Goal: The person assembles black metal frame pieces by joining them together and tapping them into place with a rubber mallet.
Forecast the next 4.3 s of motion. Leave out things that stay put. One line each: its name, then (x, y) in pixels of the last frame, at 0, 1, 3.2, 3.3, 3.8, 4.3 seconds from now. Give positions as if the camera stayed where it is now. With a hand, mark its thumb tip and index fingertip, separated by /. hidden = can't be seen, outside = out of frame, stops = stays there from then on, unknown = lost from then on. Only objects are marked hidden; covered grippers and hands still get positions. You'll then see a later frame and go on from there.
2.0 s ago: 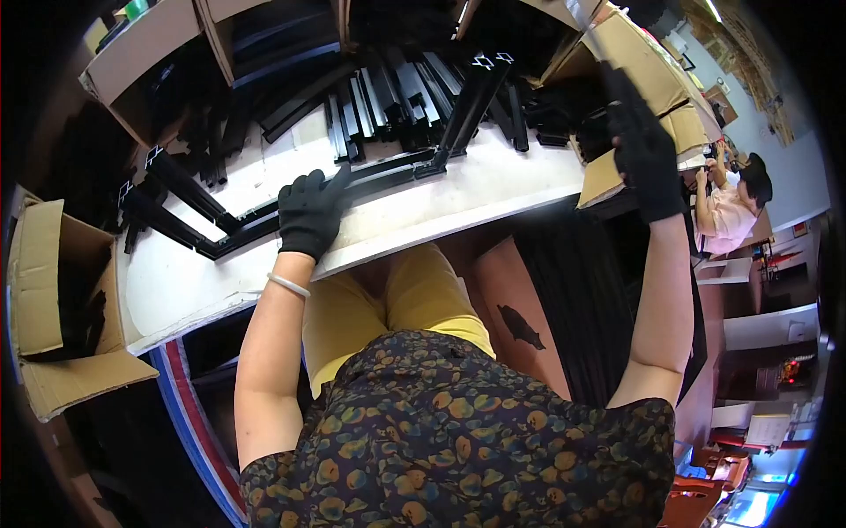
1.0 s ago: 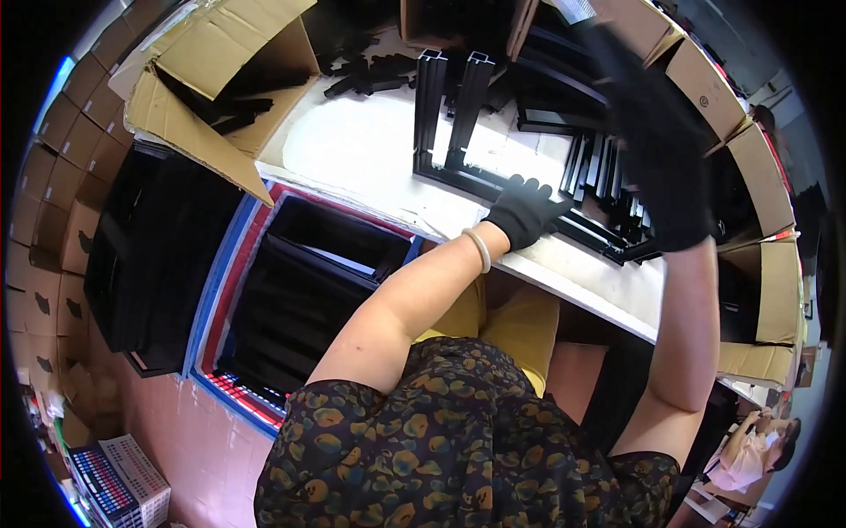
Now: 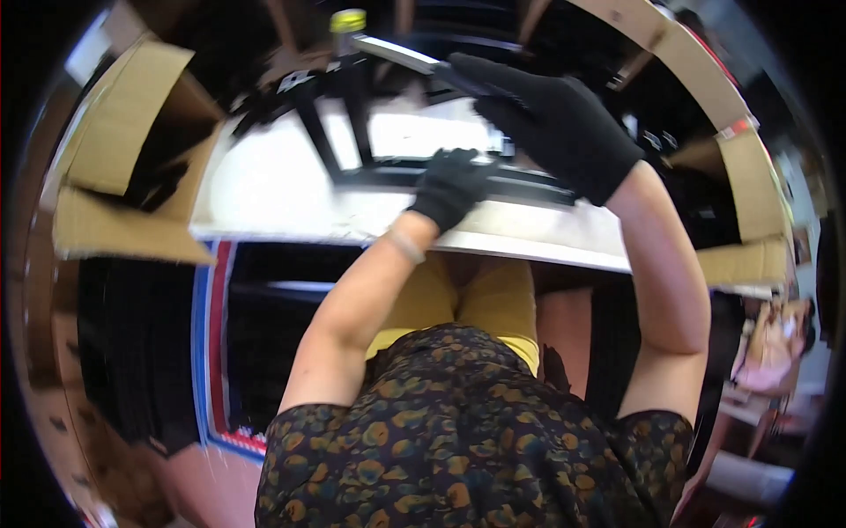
yellow-faced mallet with black grip: (434, 67) (563, 117) (644, 104) (642, 48) hidden hidden
black U-shaped metal frame: (456, 185) (171, 79) (321, 35) (312, 31) (324, 43) (324, 45)
black U-shaped metal frame: (465, 170) (190, 65) (329, 29) (322, 24) (338, 34) (338, 35)
left hand: (487, 192)/(495, 165) outside (373, 61)/(352, 34) (360, 64)/(335, 41) (375, 80)/(346, 56) (366, 81)/(339, 60)
right hand: (487, 104)/(459, 55) (593, 197)/(584, 177) (644, 148)/(636, 134) (649, 102)/(638, 89) unknown

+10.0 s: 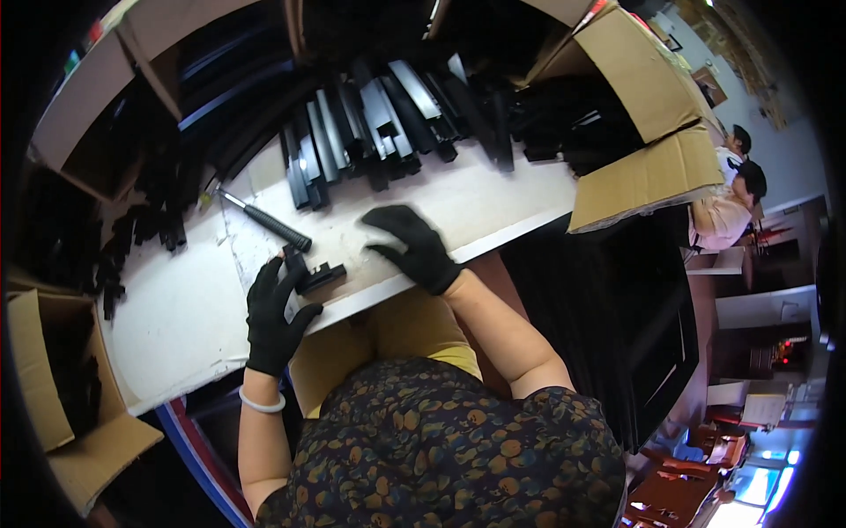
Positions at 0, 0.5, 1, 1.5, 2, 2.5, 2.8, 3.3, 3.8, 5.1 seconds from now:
black L-shaped corner connector: (305, 277) (302, 289) (300, 300) (306, 311) (300, 320) (249, 300) (249, 300) (249, 300) (249, 300) (256, 301)
small black sleeve piece: hidden hidden (497, 193) (346, 285) (326, 304) (301, 274) (301, 274) (301, 274) (301, 274) (315, 278)
long black metal bar: hidden hidden hidden (247, 141) (247, 141) (247, 141) (262, 125) (227, 151) (356, 277) (386, 242)
left hand: (312, 307)/(296, 266) (314, 298)/(296, 274) (320, 299)/(299, 290) (331, 311)/(312, 291) (334, 313)/(308, 298) (253, 226)/(233, 188) (242, 154)/(235, 130) (215, 176)/(223, 182) (330, 290)/(332, 287) (321, 286)/(314, 260)
right hand: (378, 240)/(372, 220) (526, 159)/(526, 154) (503, 208)/(506, 193) (368, 280)/(345, 269) (352, 296)/(336, 285) (381, 252)/(375, 236) (378, 254)/(371, 243) (377, 251)/(374, 244) (393, 260)/(366, 244) (409, 235)/(387, 223)

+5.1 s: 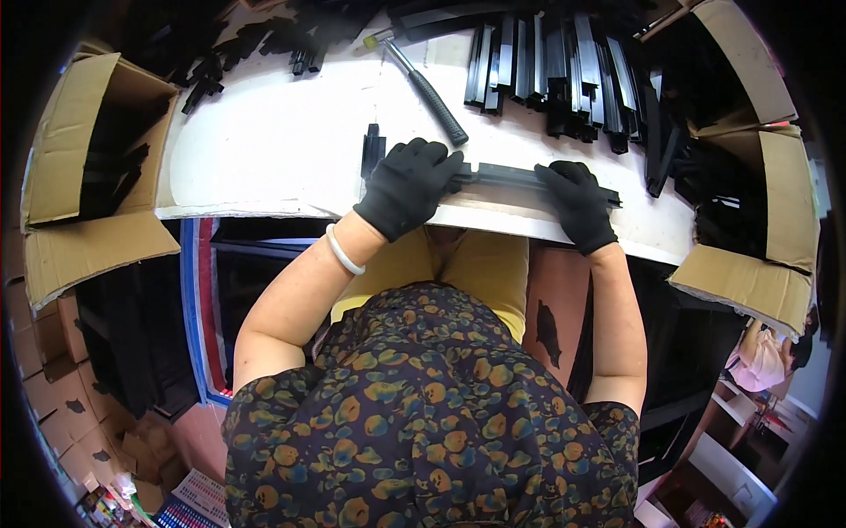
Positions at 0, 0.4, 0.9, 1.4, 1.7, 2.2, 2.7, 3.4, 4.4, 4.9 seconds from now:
black L-shaped corner connector: (374, 161) (384, 157) (294, 153) (292, 155) (283, 158) (294, 154) (301, 153) (316, 157) (313, 153) (297, 149)
long black metal bar: (542, 183) (552, 185) (465, 171) (474, 171) (477, 166) (484, 171) (493, 174) (505, 185) (494, 187) (486, 179)
black L-shaped corner connector: hidden hidden hidden hidden hidden (712, 136) (624, 203) (609, 198) (571, 213) (577, 203)
left hand: (448, 184)/(459, 156) (459, 185)/(469, 160) (366, 182)/(375, 152) (438, 190)/(447, 168) (433, 184)/(443, 166) (430, 191)/(441, 172) (434, 181)/(447, 161) (498, 197)/(518, 174) (490, 199)/(516, 179) (490, 193)/(510, 170)
right hand: (551, 191)/(541, 168) (549, 197)/(544, 172) (515, 181)/(519, 153) (669, 150)/(674, 139) (678, 120)/(686, 116) (709, 133)/(712, 127) (588, 231)/(610, 208) (586, 218)/(626, 166) (547, 219)/(573, 196) (571, 189)/(601, 156)

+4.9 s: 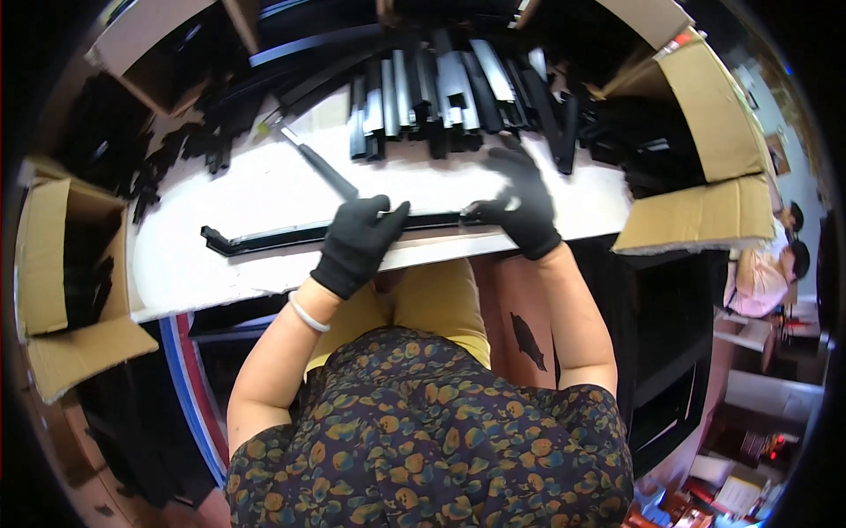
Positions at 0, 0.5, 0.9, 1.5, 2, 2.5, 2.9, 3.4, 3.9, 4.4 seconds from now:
black L-shaped corner connector: (222, 246) (242, 230) (239, 216) (232, 230) (242, 227) (246, 227) (256, 223) (262, 227) (253, 225) (244, 229)
long black metal bar: (377, 226) (388, 201) (389, 194) (386, 203) (379, 201) (384, 199) (388, 201) (391, 209) (393, 207) (385, 204)
black L-shaped corner connector: (478, 215) (509, 187) (514, 184) (503, 188) (503, 185) (503, 180) (510, 187) stops
short black metal tube: (568, 136) (568, 136) (590, 137) (289, 159) (185, 186) (210, 189) (246, 175) (262, 188) (225, 191) (202, 200)
short black metal tube: hidden hidden hidden hidden hidden hidden hidden hidden (194, 205) (120, 228)
short black metal tube: hidden hidden hidden hidden hidden hidden hidden hidden (198, 188) (206, 219)
left hand: (397, 234)/(407, 208) (415, 202)/(427, 189) (413, 200)/(425, 181) (336, 194)/(343, 170) (205, 202)/(208, 181) (224, 209)/(225, 189) (143, 197)/(125, 205) (127, 253)/(114, 261) (212, 235)/(205, 222) (132, 281)/(137, 245)
right hand: (471, 205)/(487, 162) (565, 171)/(582, 162) (602, 166)/(613, 162) (411, 236)/(414, 201) (397, 225)/(388, 212) (398, 221)/(389, 211) (411, 216)/(402, 206) (422, 216)/(416, 200) (413, 217)/(401, 203) (399, 227)/(392, 209)

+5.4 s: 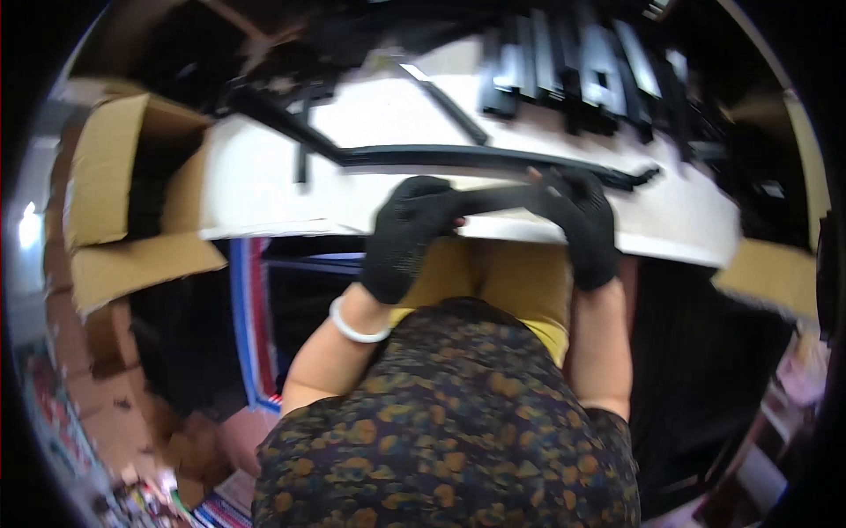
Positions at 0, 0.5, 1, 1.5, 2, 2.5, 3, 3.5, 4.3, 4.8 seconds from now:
black L-shaped corner connector: (344, 157) (336, 143) (374, 142) (370, 143) (359, 151) (359, 158) (361, 155) (358, 158) outside outside
long black metal bar: (509, 160) (489, 150) (534, 175) (529, 164) (517, 165) (527, 172) (532, 167) (525, 167) outside outside
black L-shaped corner connector: (634, 181) (651, 189) (665, 196) (649, 192) (640, 188) (652, 194) (652, 194) (643, 190) (679, 16) (636, 10)
short black metal tube: (284, 123) (271, 118) (306, 107) (306, 113) (297, 118) (311, 118) (317, 112) (311, 118) outside outside
short black metal tube: (492, 199) (632, 205) (710, 216) (720, 166) (707, 163) (718, 176) (714, 171) (707, 176) hidden outside
left hand: (458, 205)/(459, 179) (510, 210)/(512, 165) (522, 178)/(539, 165) (527, 171)/(541, 154) (518, 171)/(533, 155) (532, 175)/(549, 161) (511, 178)/(531, 157) (483, 173)/(492, 145) outside (533, 9)/outside
right hand: (552, 194)/(553, 174) (678, 310)/(676, 300) (703, 209)/(698, 191) (679, 179)/(686, 161) (666, 179)/(675, 154) (691, 154)/(691, 175) (683, 155)/(686, 159) (645, 176)/(658, 167) (654, 191)/(657, 179) (661, 194)/(661, 184)

